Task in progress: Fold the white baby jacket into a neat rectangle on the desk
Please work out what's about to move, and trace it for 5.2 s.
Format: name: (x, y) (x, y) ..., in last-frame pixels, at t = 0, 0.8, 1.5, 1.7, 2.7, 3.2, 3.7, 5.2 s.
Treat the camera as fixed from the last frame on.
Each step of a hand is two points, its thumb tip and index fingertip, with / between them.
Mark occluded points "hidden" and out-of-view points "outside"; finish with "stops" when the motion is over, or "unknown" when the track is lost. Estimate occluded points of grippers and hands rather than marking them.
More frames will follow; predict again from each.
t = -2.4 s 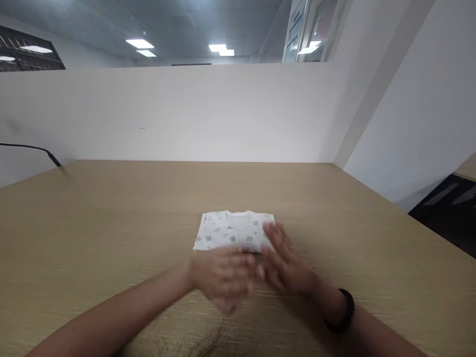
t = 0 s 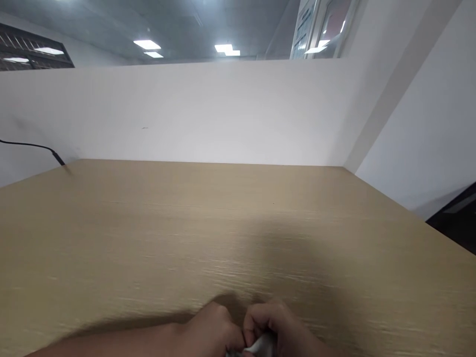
white patterned baby jacket: (257, 348) (253, 338) (267, 353) (264, 344) outside outside outside (273, 309)
left hand: outside (249, 310)/(244, 325) (251, 347)/(236, 337) outside/(237, 353) outside (243, 350)/(229, 336) outside/(191, 338) (224, 316)/(225, 299)
right hand: outside/(251, 351) (261, 339)/(252, 311) (250, 328)/(261, 317) (263, 356)/(277, 332) outside outside outside (311, 266)/(316, 273)

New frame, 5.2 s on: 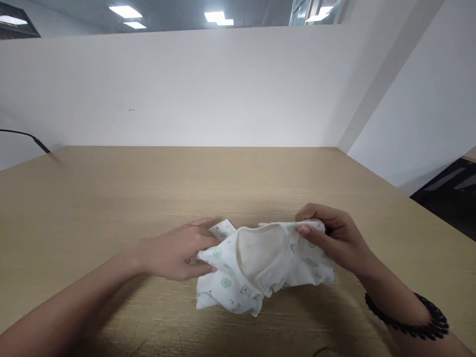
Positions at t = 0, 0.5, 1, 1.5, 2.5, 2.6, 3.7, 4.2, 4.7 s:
white patterned baby jacket: (262, 266) (240, 253) (251, 260) (240, 237) (238, 233) (238, 234) stops
left hand: (218, 274)/(219, 263) (187, 226)/(178, 229) (154, 182)/(155, 190) (202, 218)/(205, 197) (231, 268)/(240, 245) (230, 264)/(239, 244) (235, 208)/(238, 210) (236, 205)/(236, 210) (238, 205)/(237, 213)
right hand: (297, 227)/(302, 235) (322, 247)/(320, 249) (366, 200)/(355, 201) (277, 220)/(277, 206) (251, 252)/(251, 256) (252, 251)/(252, 257) (245, 207)/(237, 208) (241, 206)/(237, 208) (240, 205)/(239, 208)

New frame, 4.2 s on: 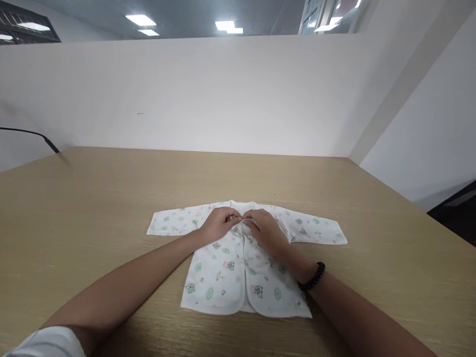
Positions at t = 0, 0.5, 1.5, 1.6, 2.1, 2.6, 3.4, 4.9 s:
left hand: (242, 219)/(242, 224) (245, 219)/(243, 227) (238, 223)/(241, 221) (238, 224)/(243, 218) (236, 224)/(239, 227) (242, 242)/(242, 243) (238, 240)/(239, 242) (240, 268)/(240, 267)
right hand: (248, 220)/(243, 222) (247, 219)/(245, 222) (246, 221)/(249, 219) (249, 219)/(250, 218) (245, 241)/(248, 243) (250, 241)/(250, 243) (246, 241)/(247, 242) (254, 269)/(252, 270)

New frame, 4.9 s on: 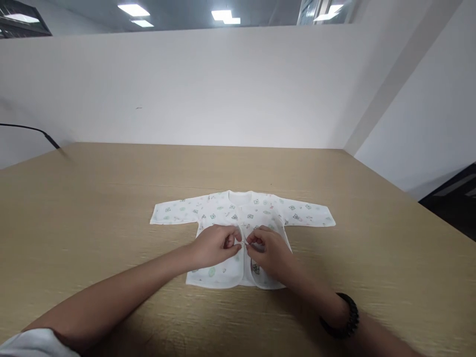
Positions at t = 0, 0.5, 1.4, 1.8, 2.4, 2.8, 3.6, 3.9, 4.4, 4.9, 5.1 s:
white patterned baby jacket: (242, 236) (242, 235) (242, 235) (243, 236) (243, 235) (244, 215) (241, 219) stops
left hand: (237, 247)/(238, 247) (236, 247)/(236, 249) (236, 246)/(241, 245) (220, 217)/(222, 213) (186, 204)/(180, 201) (173, 194)/(179, 197) (186, 231)/(197, 224) (232, 238)/(241, 215) (215, 220)/(218, 198) (162, 218)/(154, 210) (163, 211)/(167, 202)
right hand: (251, 247)/(249, 248) (246, 247)/(245, 248) (247, 243)/(245, 246) (286, 207)/(283, 198) (307, 205)/(304, 209) (302, 209)/(297, 197) (295, 220)/(312, 232) (259, 236)/(255, 214) (302, 217)/(304, 204) unknown

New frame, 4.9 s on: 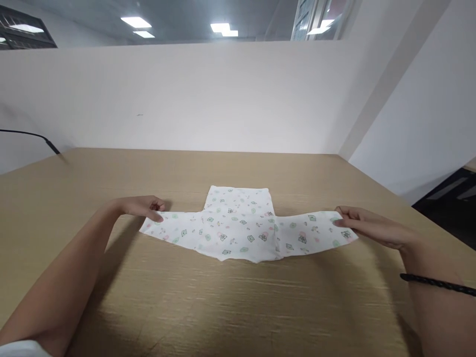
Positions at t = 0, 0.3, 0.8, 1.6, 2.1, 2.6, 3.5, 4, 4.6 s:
left hand: (162, 223)/(155, 215) (164, 216)/(168, 207) (172, 199)/(185, 188) (209, 221)/(215, 217) (223, 236)/(233, 212) (232, 265)/(243, 223) (208, 239)/(209, 244) (204, 272)/(216, 236) (206, 244)/(216, 233)

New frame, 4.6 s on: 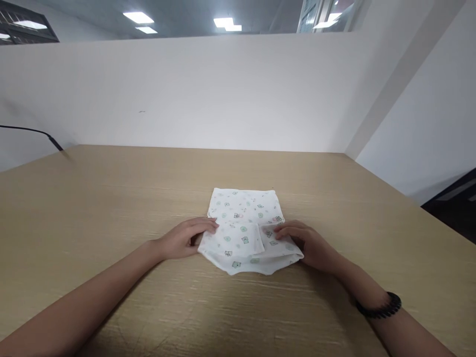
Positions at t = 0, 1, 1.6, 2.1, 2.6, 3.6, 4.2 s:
white patterned baby jacket: (247, 229) (244, 239) (244, 225) (244, 228) (246, 226) stops
left hand: (209, 244)/(219, 233) (202, 237)/(213, 235) unknown
right hand: (284, 248)/(277, 242) (287, 242)/(276, 239) (279, 219)/(287, 233) (282, 222)/(283, 208) (276, 232)/(272, 215) (263, 247)/(261, 225) (283, 234)/(288, 240)

